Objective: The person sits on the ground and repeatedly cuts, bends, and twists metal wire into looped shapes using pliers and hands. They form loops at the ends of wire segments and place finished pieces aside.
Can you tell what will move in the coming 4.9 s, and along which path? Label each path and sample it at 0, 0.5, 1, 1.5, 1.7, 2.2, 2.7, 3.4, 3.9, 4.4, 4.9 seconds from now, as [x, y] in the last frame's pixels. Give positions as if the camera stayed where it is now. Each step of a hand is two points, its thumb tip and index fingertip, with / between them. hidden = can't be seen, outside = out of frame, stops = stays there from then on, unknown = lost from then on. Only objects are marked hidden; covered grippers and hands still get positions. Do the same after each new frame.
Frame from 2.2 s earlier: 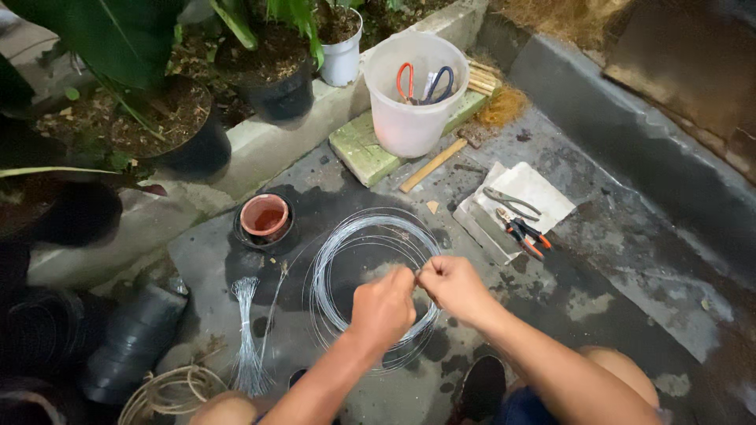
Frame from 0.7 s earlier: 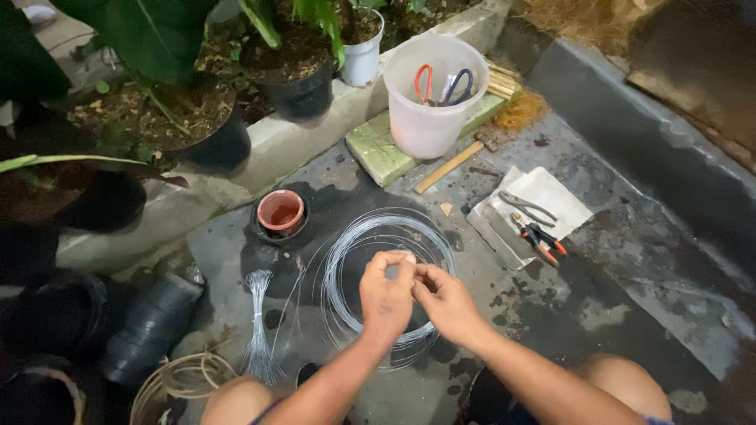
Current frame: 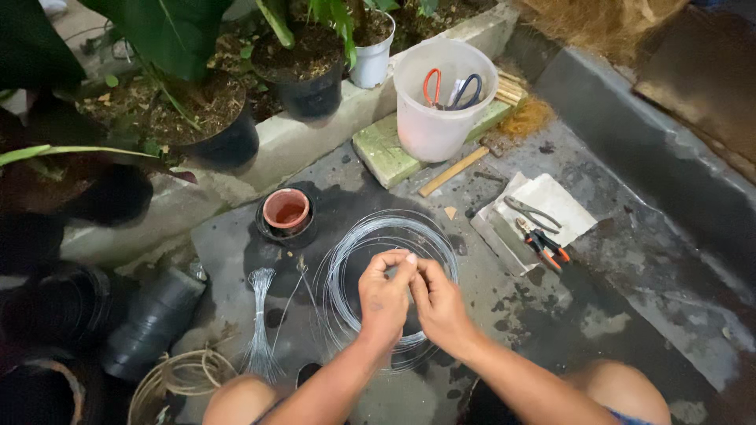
thin wire strands with looped ends: [412, 269] [407, 270] [378, 277] [359, 276] [356, 281] [338, 283] [334, 286] [339, 272] [347, 253] [418, 295] [423, 297]
left hand: [409, 261]/[410, 264] [400, 259]/[401, 260] [343, 232]/[344, 237] [301, 216]/[308, 223] [287, 215]/[292, 221] [240, 213]/[251, 218] [245, 211]/[254, 219] [250, 212]/[258, 216] [250, 215]/[229, 235] [401, 310]/[416, 292] [416, 303]/[413, 302]
right hand: [414, 274]/[408, 266] [413, 275]/[409, 282] [401, 296]/[394, 305] [395, 306]/[386, 314] [390, 313]/[383, 321] [393, 325]/[388, 335] [392, 329]/[388, 339] [406, 310]/[409, 323] [427, 285]/[429, 293] [432, 302]/[438, 298] [438, 302]/[439, 295]

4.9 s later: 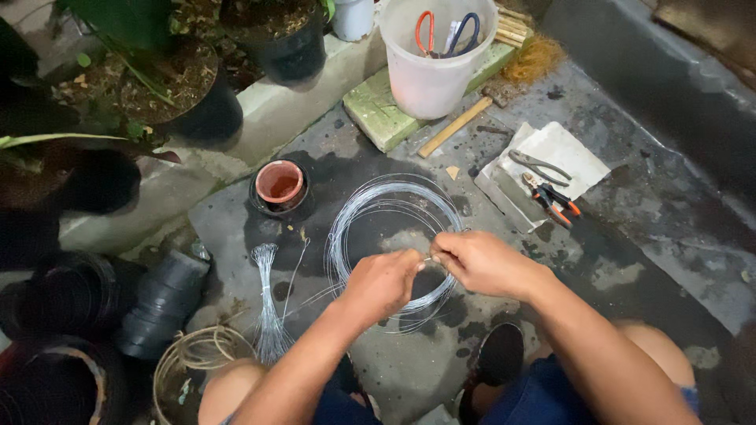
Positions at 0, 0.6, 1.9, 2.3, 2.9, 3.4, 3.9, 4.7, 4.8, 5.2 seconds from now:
thin wire strands with looped ends: [424, 260] [426, 265] [426, 265] [427, 259] [400, 250] [381, 246] [381, 259] [355, 276] [353, 275] [351, 280]
left hand: [417, 266]/[414, 265] [421, 271]/[420, 271] [423, 270]/[416, 270] [423, 263]/[411, 264] [385, 212]/[384, 211] [352, 202]/[356, 202] [335, 205]/[341, 209] [265, 199]/[276, 200] [257, 197]/[267, 198] [250, 196]/[262, 196]
right hand: [440, 263]/[442, 256] [436, 269]/[439, 264] [441, 268]/[441, 263] [440, 261]/[439, 257] [407, 257]/[405, 251] [395, 264]/[389, 266] [389, 268]/[384, 271] [378, 288]/[374, 295] [379, 291]/[375, 298] [380, 292]/[377, 302]

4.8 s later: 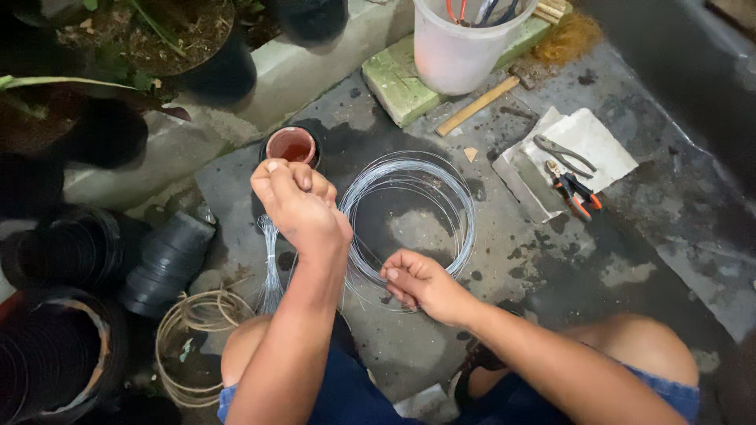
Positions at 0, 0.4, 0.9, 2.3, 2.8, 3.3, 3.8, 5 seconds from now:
thin wire strands with looped ends: [365, 254] [362, 258] [356, 242] [345, 243] [364, 205] [426, 250] [436, 250] [434, 248]
left hand: [272, 163]/[282, 166] [265, 163]/[277, 163] [269, 148]/[279, 149] [203, 167]/[214, 162] [231, 163]/[221, 159] [418, 257]/[417, 252] [433, 254]/[425, 256] [430, 253]/[428, 250]
right hand: [389, 271]/[384, 279] [390, 273]/[386, 282] [395, 268]/[386, 278] [403, 274]/[400, 275] [442, 227]/[443, 231] [438, 246]/[441, 246] [443, 249]/[449, 251] [456, 233]/[453, 226]

